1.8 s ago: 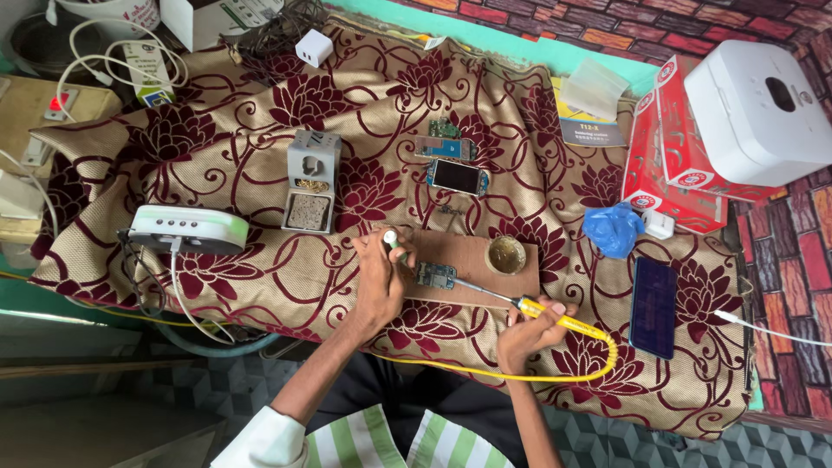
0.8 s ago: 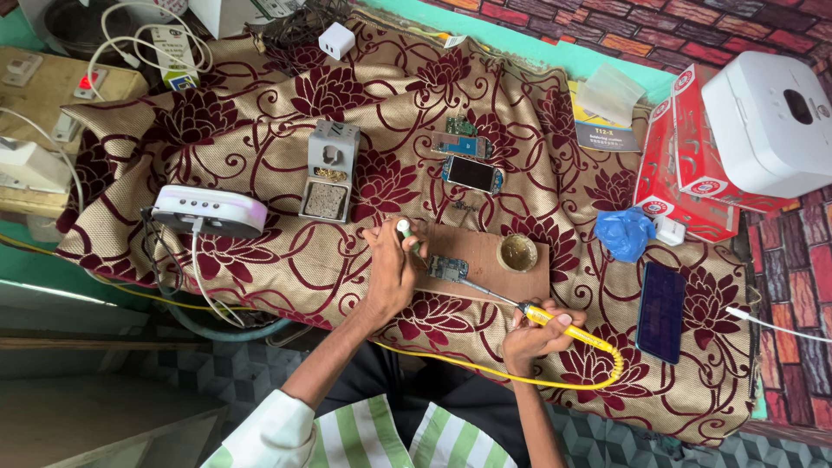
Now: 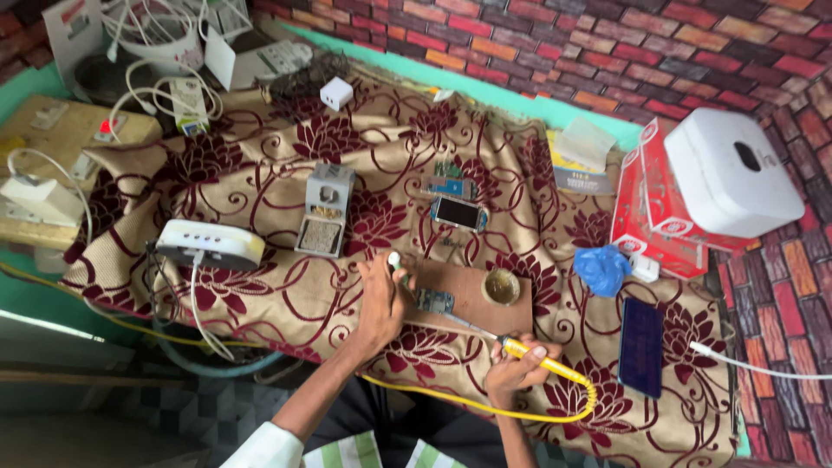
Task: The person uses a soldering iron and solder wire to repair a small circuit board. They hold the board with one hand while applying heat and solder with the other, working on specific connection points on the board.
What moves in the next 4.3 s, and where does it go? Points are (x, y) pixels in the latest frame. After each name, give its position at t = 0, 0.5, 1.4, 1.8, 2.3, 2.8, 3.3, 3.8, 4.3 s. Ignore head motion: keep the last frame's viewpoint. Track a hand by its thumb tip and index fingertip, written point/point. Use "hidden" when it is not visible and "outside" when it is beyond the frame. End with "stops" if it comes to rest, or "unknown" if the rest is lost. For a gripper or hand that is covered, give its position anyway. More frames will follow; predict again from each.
yellow soldering iron: (516, 347) (523, 348) (526, 341) (523, 338) (493, 315) (484, 288) (493, 301) (493, 297) (494, 322)
right hand: (543, 347)/(531, 346) (551, 346)/(537, 345) (554, 338)/(538, 341) (548, 333)/(535, 339) (504, 303)/(505, 317) (464, 278)/(476, 290) (479, 289)/(482, 303) (479, 289)/(488, 296) (508, 312)/(502, 328)

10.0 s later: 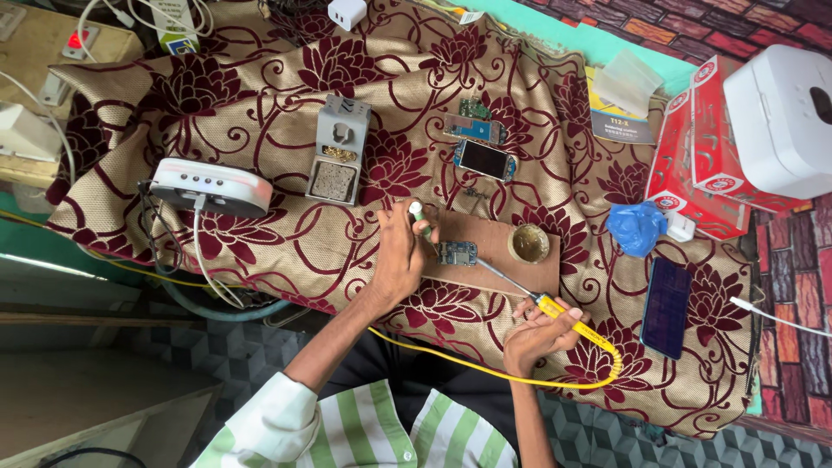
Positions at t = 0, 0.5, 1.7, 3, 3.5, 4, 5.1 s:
green screwdriver with white cap: (420, 221) (418, 221) (444, 257) (423, 238) stops
left hand: (412, 238)/(423, 211) (409, 234)/(421, 212) (424, 274)/(458, 253) (459, 309)/(460, 265) (458, 311)/(446, 280) (428, 285)/(441, 277) (444, 313)/(443, 303)
right hand: (579, 314)/(558, 309) (578, 315)/(556, 307) (583, 316)/(556, 306) (589, 323)/(558, 312) stops

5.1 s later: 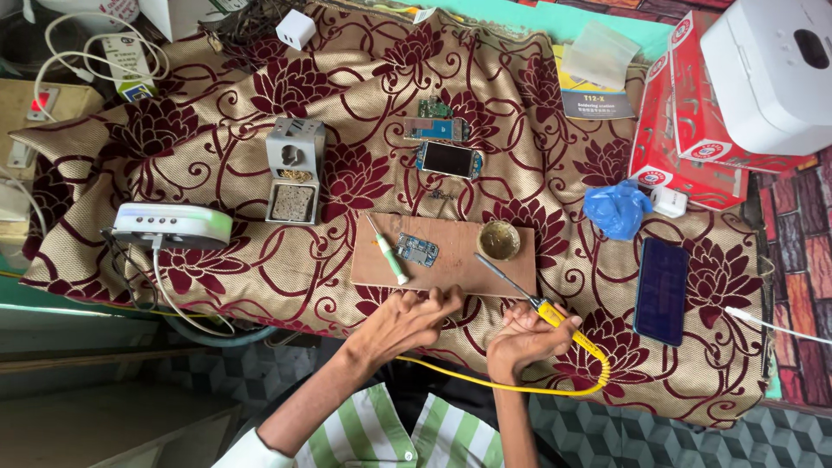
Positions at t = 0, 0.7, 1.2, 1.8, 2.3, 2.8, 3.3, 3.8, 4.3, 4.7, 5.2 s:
green screwdriver with white cap: (387, 251) (387, 251) (387, 251) (387, 251) (389, 251) (390, 251) (392, 251) (390, 251) (391, 254) (378, 262) (368, 272)
small blue circuit board: (417, 250) (417, 250) (417, 250) (417, 250) (417, 250) (419, 256) (421, 268) stops
left hand: (425, 323)/(423, 312) (416, 318)/(414, 313) (404, 325)/(428, 302) (402, 296)/(421, 286) (390, 264)/(418, 236) (429, 282)/(400, 215) (414, 322)/(413, 290) (387, 328)/(398, 302) (371, 306)/(394, 288) (360, 276)/(378, 260) (363, 265)/(369, 265)
right hand: (584, 324)/(549, 307) (588, 327)/(543, 322) (587, 324)/(548, 316) (590, 328)/(555, 312) (587, 327)/(553, 314) (593, 327)/(544, 325) (596, 332)/(557, 320) (597, 332)/(550, 324) (594, 329)/(560, 310) (584, 323)/(555, 302) (585, 320)/(559, 297)

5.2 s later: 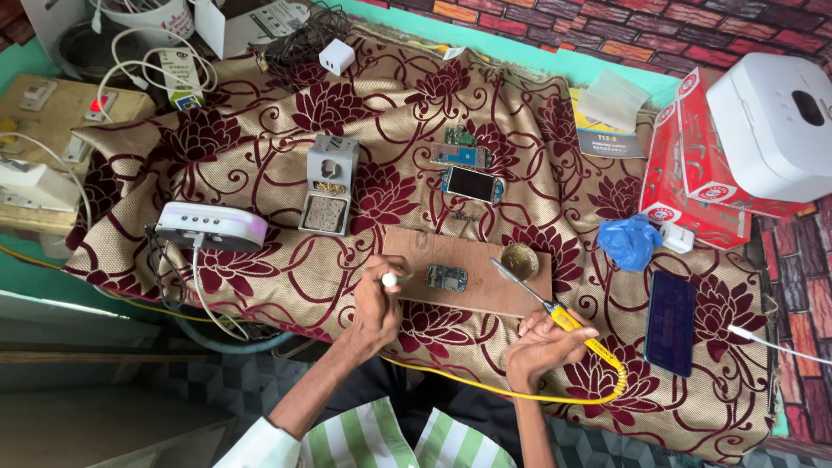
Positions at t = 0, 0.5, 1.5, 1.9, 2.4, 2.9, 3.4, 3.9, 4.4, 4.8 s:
yellow soldering iron: (564, 317) (556, 313) (551, 321) (544, 317) (544, 315) (543, 310) (541, 308) (541, 307) (539, 308) (547, 311)
green screwdriver with white cap: (391, 279) (415, 254) (420, 254) (428, 259) stops
left hand: (390, 271)/(397, 271) (414, 255)/(419, 248) (423, 251)/(424, 244) (430, 257)/(429, 248) stops
right hand: (594, 335)/(569, 314) (573, 335)/(564, 303) (573, 313)/(555, 315) (568, 311)/(548, 314) (569, 308)/(548, 315) (566, 303)/(546, 310) (561, 300)/(545, 308) (562, 298)/(545, 307) (562, 299)/(546, 308) (569, 303)/(552, 312)

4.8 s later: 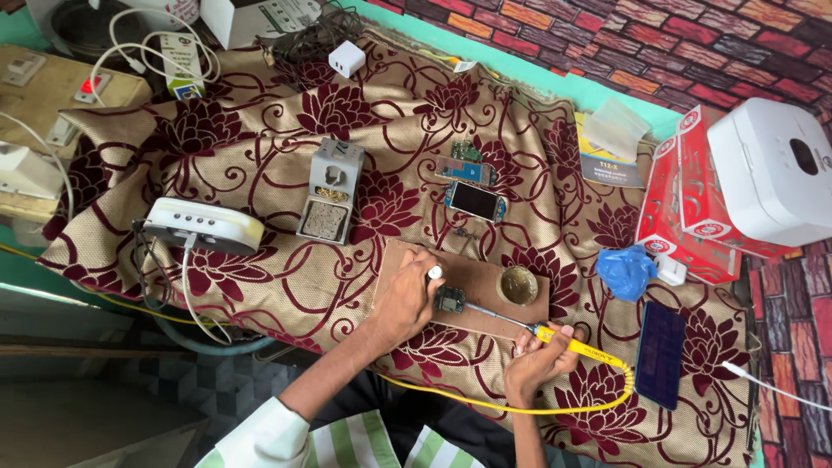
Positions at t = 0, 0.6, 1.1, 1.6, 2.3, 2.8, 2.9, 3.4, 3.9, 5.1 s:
left hand: (442, 276)/(439, 269) (442, 276)/(440, 274) (442, 275)/(438, 272) (443, 275)/(438, 267) (441, 274)/(437, 270) (436, 269)/(437, 265) (436, 271)/(438, 262) (420, 269)/(434, 265) (424, 266)/(434, 263) (430, 264)/(435, 262)

